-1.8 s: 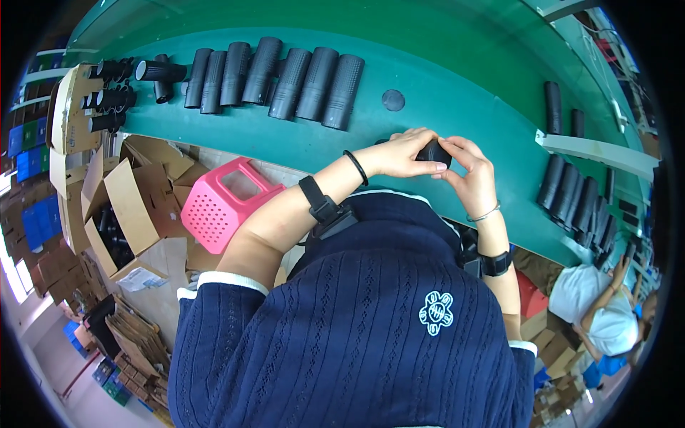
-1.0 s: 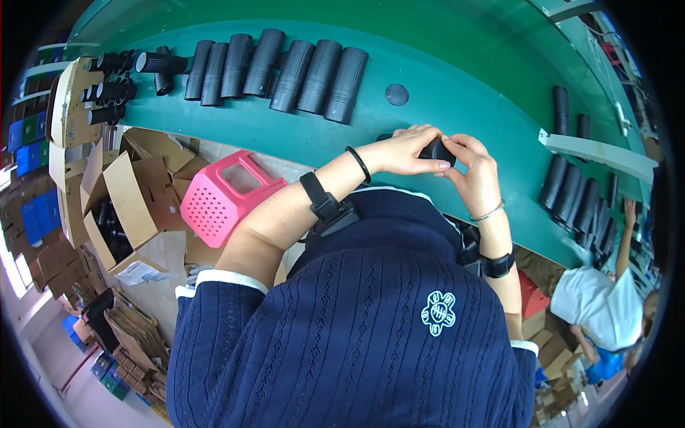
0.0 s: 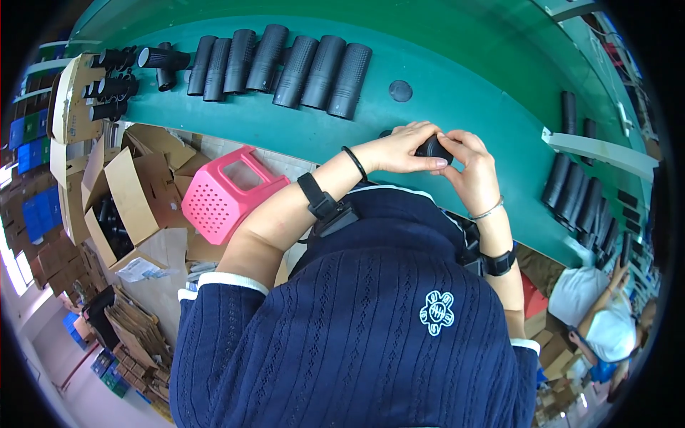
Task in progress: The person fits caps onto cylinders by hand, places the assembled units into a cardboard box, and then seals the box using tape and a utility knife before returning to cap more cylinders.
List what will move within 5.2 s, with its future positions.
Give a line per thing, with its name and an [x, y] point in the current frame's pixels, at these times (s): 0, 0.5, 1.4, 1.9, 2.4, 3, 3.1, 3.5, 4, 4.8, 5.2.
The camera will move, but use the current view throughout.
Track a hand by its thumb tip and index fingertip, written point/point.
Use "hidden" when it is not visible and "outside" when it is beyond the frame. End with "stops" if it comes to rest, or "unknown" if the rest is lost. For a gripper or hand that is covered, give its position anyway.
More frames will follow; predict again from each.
black ribbed cylinder with cap: [430, 148] [420, 142] [407, 138] [403, 143] [390, 137] [467, 79] [502, 59] [537, 65] [564, 83] stops
black ribbed cylinder: [349, 81] [349, 81] [349, 81] [349, 81] [349, 81] [349, 81] [349, 83] [363, 101] [403, 145] [420, 159] [423, 147]
round black cap: hidden hidden hidden hidden hidden hidden hidden [385, 77] [417, 140] [450, 164] [435, 137]
left hand: [443, 168]/[440, 141] [436, 162]/[434, 138] [434, 160]/[426, 134] [424, 157]/[424, 123] [412, 164]/[413, 109] [390, 59]/[387, 43] [369, 65]/[350, 36] [378, 101]/[367, 56] [421, 164]/[422, 120] [444, 188]/[439, 143] [443, 163]/[430, 119]
right hand: [437, 169]/[441, 135] [434, 166]/[436, 129] [431, 160]/[426, 126] [424, 150]/[420, 125] [406, 144]/[400, 132] [438, 122]/[460, 89] [474, 86]/[499, 73] [519, 83]/[535, 72] [427, 139]/[422, 123] [449, 150]/[444, 138] [445, 137]/[439, 120]

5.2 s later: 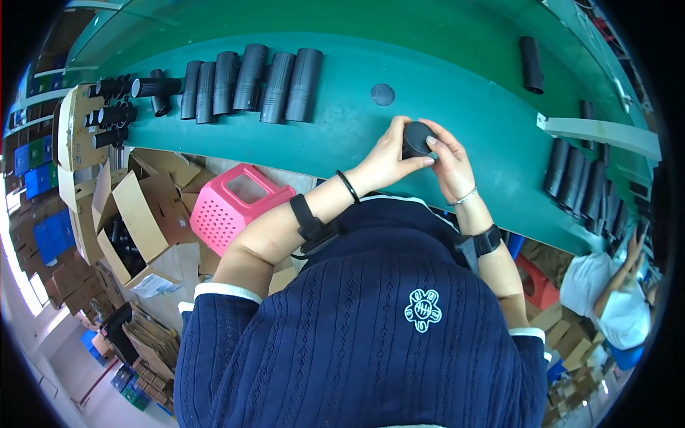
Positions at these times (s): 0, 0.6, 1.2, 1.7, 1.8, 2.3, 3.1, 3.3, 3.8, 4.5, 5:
black ribbed cylinder: [410, 149] [406, 156] [405, 152] [405, 163] [405, 165] [350, 148] [378, 142] [384, 134] [397, 139] stops
round black cap: [420, 138] [417, 133] [422, 145] [417, 162] [415, 164] [428, 119] hidden hidden hidden [433, 118] [433, 118]
round black cap: [382, 94] [382, 94] [382, 94] [382, 94] [382, 94] [382, 94] [417, 113] [438, 112] [411, 135] [419, 137] [407, 142]
left hand: [430, 164]/[414, 121] [414, 136]/[419, 122] [420, 170]/[420, 130] [414, 185]/[402, 157] [409, 188]/[398, 158] [377, 162]/[373, 123] [392, 153]/[410, 116] [402, 154]/[414, 118] [408, 164]/[415, 122] [420, 160]/[416, 130] [409, 157]/[414, 110]
right hand: [430, 137]/[423, 120] [423, 140]/[415, 115] [424, 162]/[424, 122] [424, 171]/[413, 146] [420, 173]/[409, 150] [421, 119]/[419, 102] [426, 128]/[416, 91] [443, 131]/[435, 94] [419, 155]/[412, 118] [418, 160]/[414, 124] [411, 140]/[404, 122]

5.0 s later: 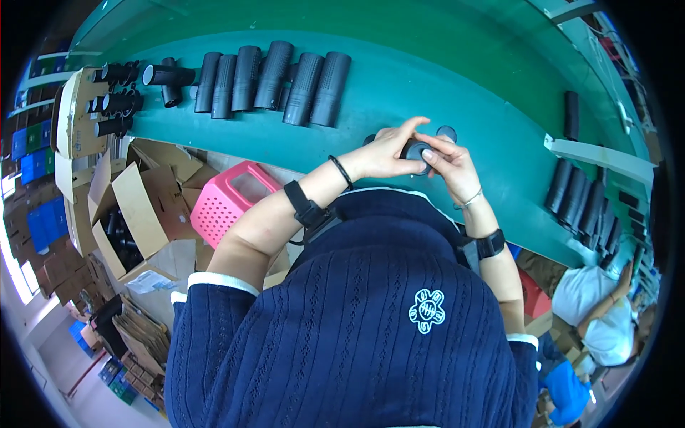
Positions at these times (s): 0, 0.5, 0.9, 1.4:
black ribbed cylinder: [407, 151] [396, 141] [384, 137] [417, 138]
round black cap: [421, 156] [400, 140] [379, 105] [420, 134]
left hand: [421, 169]/[427, 125] [406, 156]/[405, 103] [391, 127]/[395, 96] [426, 169]/[439, 108]
right hand: [424, 154]/[418, 136] [413, 138]/[403, 126] [407, 143]/[404, 114] [404, 154]/[411, 119]

